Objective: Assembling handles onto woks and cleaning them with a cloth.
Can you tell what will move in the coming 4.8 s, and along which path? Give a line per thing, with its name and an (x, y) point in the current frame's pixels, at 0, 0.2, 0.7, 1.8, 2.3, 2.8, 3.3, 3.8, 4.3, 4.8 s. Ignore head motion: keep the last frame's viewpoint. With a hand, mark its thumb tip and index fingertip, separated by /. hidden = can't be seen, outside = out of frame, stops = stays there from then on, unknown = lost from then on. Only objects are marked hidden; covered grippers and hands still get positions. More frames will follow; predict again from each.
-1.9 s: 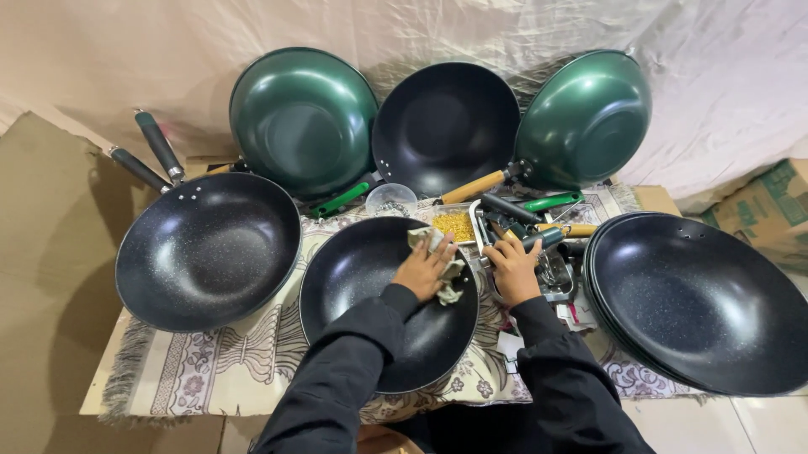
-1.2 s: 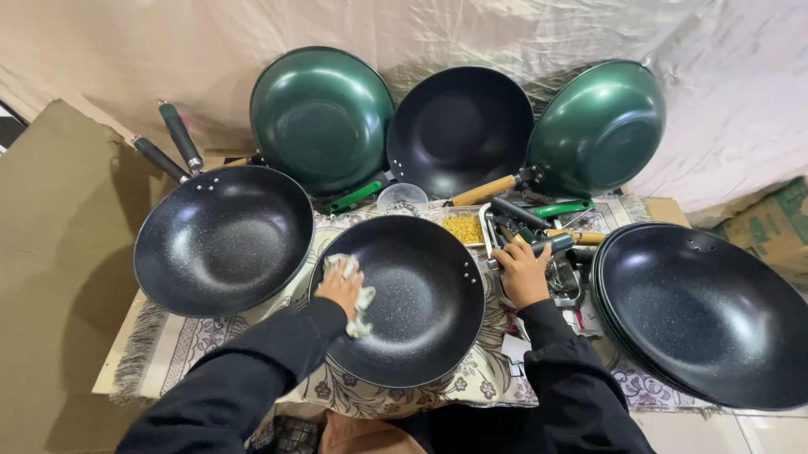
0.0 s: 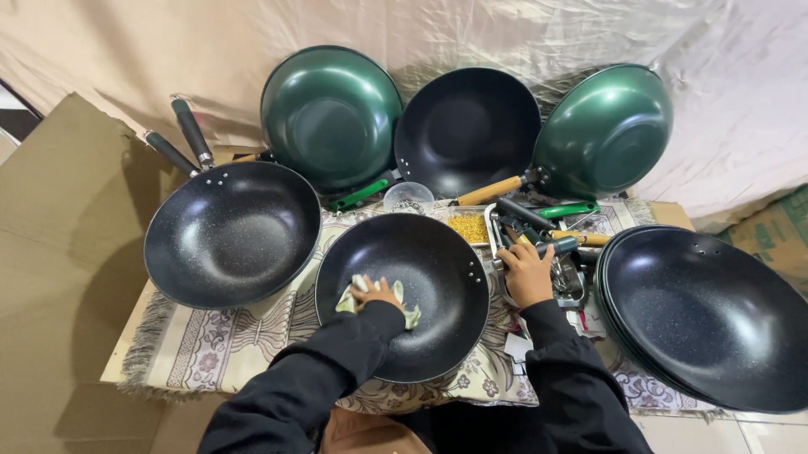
crumpled pale cleaning cloth: (376, 300) (380, 334) (478, 301) (339, 256) (409, 345) (393, 301) (402, 289) (405, 308) (403, 337) (478, 263)
left hand: (395, 305)/(387, 282) (397, 333)/(396, 337) (474, 307)/(474, 301) (351, 265)/(351, 259) (414, 358)/(405, 359) (398, 315)/(406, 287) (405, 302)/(416, 265) (400, 284)/(397, 235) (403, 296)/(394, 264) (403, 310)/(396, 264)
right hand: (510, 267)/(500, 256) (511, 267)/(500, 257) (513, 266)/(500, 257) (511, 266)/(500, 257) (516, 267)/(500, 257) (511, 269)/(500, 256) (480, 266)/(468, 247) (401, 335)/(397, 285) (418, 355)/(406, 341) (476, 275)/(473, 262)

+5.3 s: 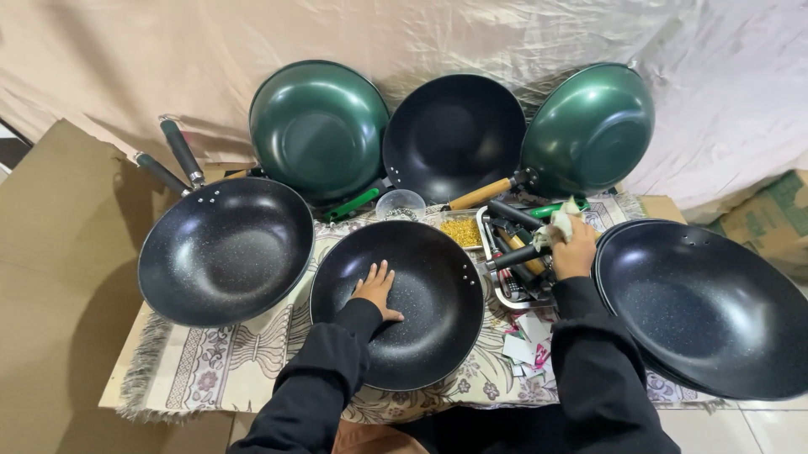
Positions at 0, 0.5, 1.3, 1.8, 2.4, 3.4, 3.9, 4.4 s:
green wok with black interior and dark handle: (398, 305) (394, 306) (463, 302) (456, 289) (429, 262) stops
crumpled pale cleaning cloth: (559, 226) (573, 214) (650, 112) (564, 79) (445, 214) (454, 201) (487, 181) (487, 198)
left hand: (402, 319)/(392, 273) (485, 350)/(460, 302) (463, 319)/(473, 294) (428, 281)/(439, 256) (398, 234)/(395, 226) (392, 234)/(391, 227) (390, 238)/(387, 231) (389, 242)/(388, 232)
right hand: (558, 231)/(562, 217) (564, 212)/(574, 210) (624, 131)/(648, 110) (536, 105)/(557, 61) (437, 238)/(446, 213) (447, 202)/(453, 195) (483, 195)/(483, 191) (487, 202)/(482, 207)

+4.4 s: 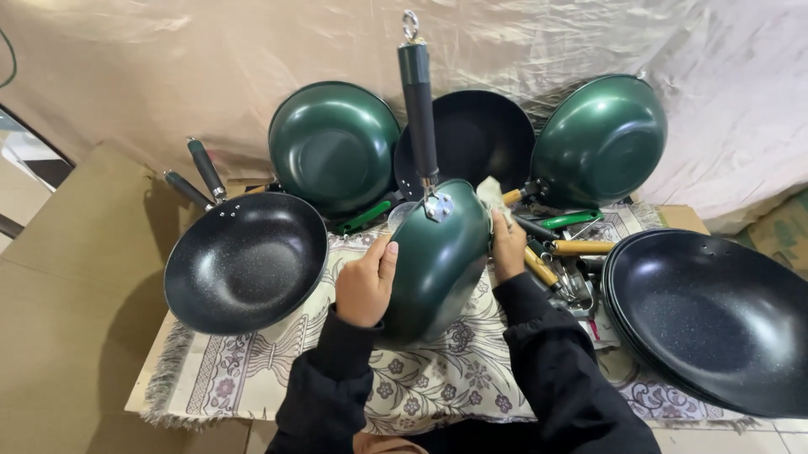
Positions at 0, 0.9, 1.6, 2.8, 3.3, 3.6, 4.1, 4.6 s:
crumpled pale cleaning cloth: (494, 203) (448, 205) (439, 261) (484, 268) (450, 196) (468, 174) (472, 283) (479, 254)
left hand: (394, 244)/(394, 236) (399, 241)/(404, 234) (392, 236)/(398, 231) (385, 239)/(389, 232) (390, 245)/(397, 239) (386, 248)/(394, 242) (379, 251)/(386, 245) (387, 243)/(393, 249)
right hand: (494, 207)/(489, 212) (440, 227)/(444, 203) (435, 276)/(438, 262) (470, 261)/(473, 263) (445, 221)/(445, 201) (464, 190)/(460, 191) (465, 253)/(459, 259) (458, 271)/(455, 254)

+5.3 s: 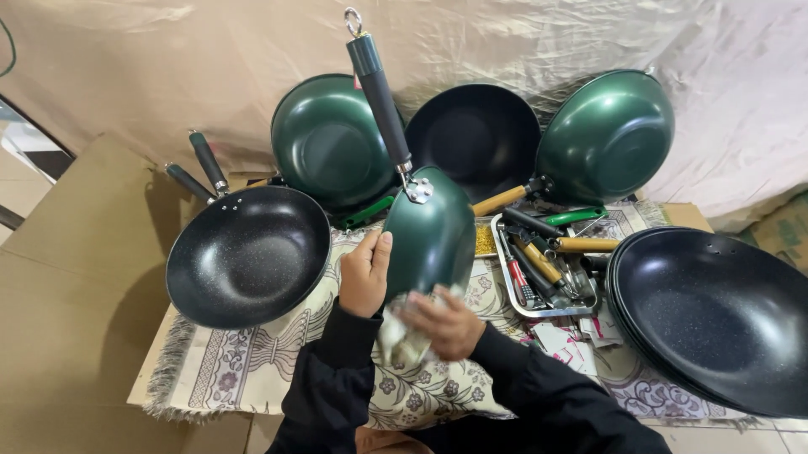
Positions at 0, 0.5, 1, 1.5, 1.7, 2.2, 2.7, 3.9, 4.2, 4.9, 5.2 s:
green wok with black interior and dark handle: (429, 252) (427, 261) (427, 260) (436, 256) (437, 266) (440, 267) (457, 273) (442, 259) (433, 260) (300, 229) (248, 239)
crumpled pale cleaning cloth: (409, 333) (480, 199) (467, 308) (443, 279) (468, 216) (486, 278) hidden hidden hidden (484, 288) (484, 288)
left hand: (386, 238)/(387, 250) (386, 249)/(394, 246) (393, 247)/(397, 243) (405, 246)/(411, 247) (408, 254)/(413, 259) (410, 261)/(416, 254) (457, 279)/(437, 225) (371, 266)/(356, 253) (348, 269)/(347, 266) (226, 288)/(210, 290) (181, 298)/(156, 299)
right hand: (419, 342)/(399, 320) (477, 203)/(472, 210) (472, 286)/(468, 289) (431, 300)/(434, 277) (458, 241)/(456, 233) (474, 285)/(486, 266) (438, 330)/(459, 254) (505, 291)/(505, 281) (496, 287)/(498, 282) (391, 248)/(402, 225) (331, 248)/(338, 210)

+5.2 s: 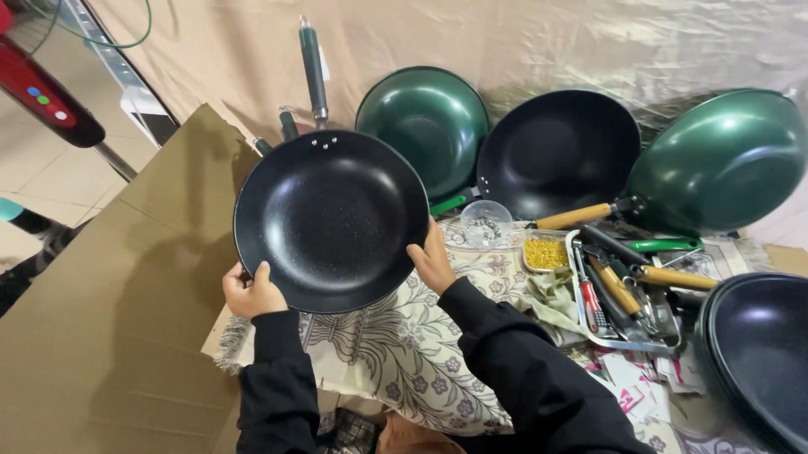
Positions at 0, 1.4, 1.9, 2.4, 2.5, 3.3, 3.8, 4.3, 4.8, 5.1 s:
black speckled wok without a handle: (785, 368) (785, 368) (785, 368) (785, 368) (785, 368) (785, 368) outside outside outside outside
left hand: (265, 266)/(244, 264) (297, 295)/(259, 281) (449, 299)/(446, 280) (637, 336)/(636, 332) (676, 341)/(672, 338) (747, 351)/(737, 319) (751, 349)/(737, 314) (761, 353)/(739, 314) (777, 347)/(755, 304) (704, 271)/(691, 240)
right hand: (409, 242)/(420, 205) (380, 253)/(399, 231) (479, 322)/(475, 304) (783, 366)/(782, 352) outside outside outside outside outside outside

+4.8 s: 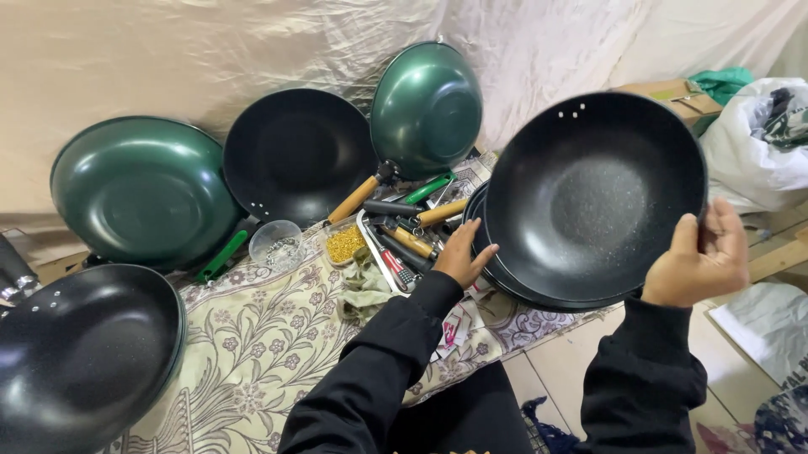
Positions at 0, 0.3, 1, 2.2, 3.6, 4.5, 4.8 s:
black speckled wok without a handle: (595, 198) (548, 184) (326, 300) (310, 339) (294, 349) stops
left hand: (494, 246)/(476, 218) (421, 218)/(406, 195) (217, 314)/(205, 299) (214, 309)/(217, 313) (290, 266)/(288, 246) (380, 244)/(384, 227) (382, 240)/(380, 220)
right hand: (691, 220)/(716, 202) (661, 226)/(704, 206) (416, 275)/(419, 261) (367, 288)/(365, 276) (375, 300)/(379, 302) (388, 224)/(387, 214) (391, 219)/(394, 219)

